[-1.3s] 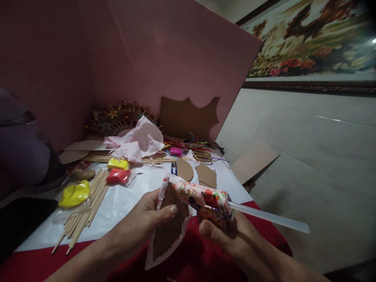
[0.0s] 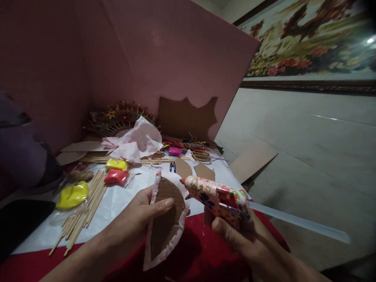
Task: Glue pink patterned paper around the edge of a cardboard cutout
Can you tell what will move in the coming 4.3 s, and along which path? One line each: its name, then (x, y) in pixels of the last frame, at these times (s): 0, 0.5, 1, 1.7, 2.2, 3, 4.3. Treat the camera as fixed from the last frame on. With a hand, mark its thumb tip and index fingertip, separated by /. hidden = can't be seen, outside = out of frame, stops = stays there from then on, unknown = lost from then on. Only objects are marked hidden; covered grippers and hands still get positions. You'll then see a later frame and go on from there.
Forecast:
half-round cardboard cutout with pink paper edge: (165, 219) (164, 215) (163, 211) (162, 210) (159, 206) (165, 203) (163, 206)
floral hot glue gun: (220, 200) (218, 200) (210, 205) (217, 206) (221, 172) (214, 185) (214, 185)
left hand: (176, 201)/(181, 197) (174, 194)/(180, 188) (171, 190)/(176, 185) (171, 190)/(175, 187) (168, 187)/(171, 185) (168, 191)/(175, 181) (171, 190)/(181, 185)
right hand: (207, 218)/(190, 195) (210, 217)/(195, 203) (207, 228)/(194, 214) (210, 222)/(196, 202) (215, 180)/(216, 176) (185, 184)/(183, 203) (175, 195)/(181, 205)

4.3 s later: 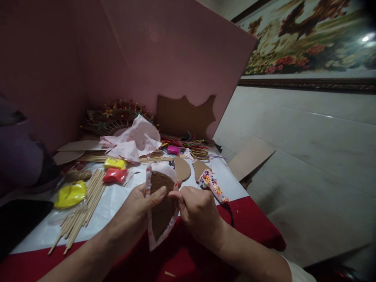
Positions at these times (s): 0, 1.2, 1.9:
half-round cardboard cutout with pink paper edge: (162, 204) (167, 213) (166, 214)
left hand: (170, 188)/(179, 183) (175, 198)/(179, 173) (173, 191)/(175, 172)
right hand: (173, 193)/(180, 203) (180, 186)/(176, 205) (171, 191)/(172, 204)

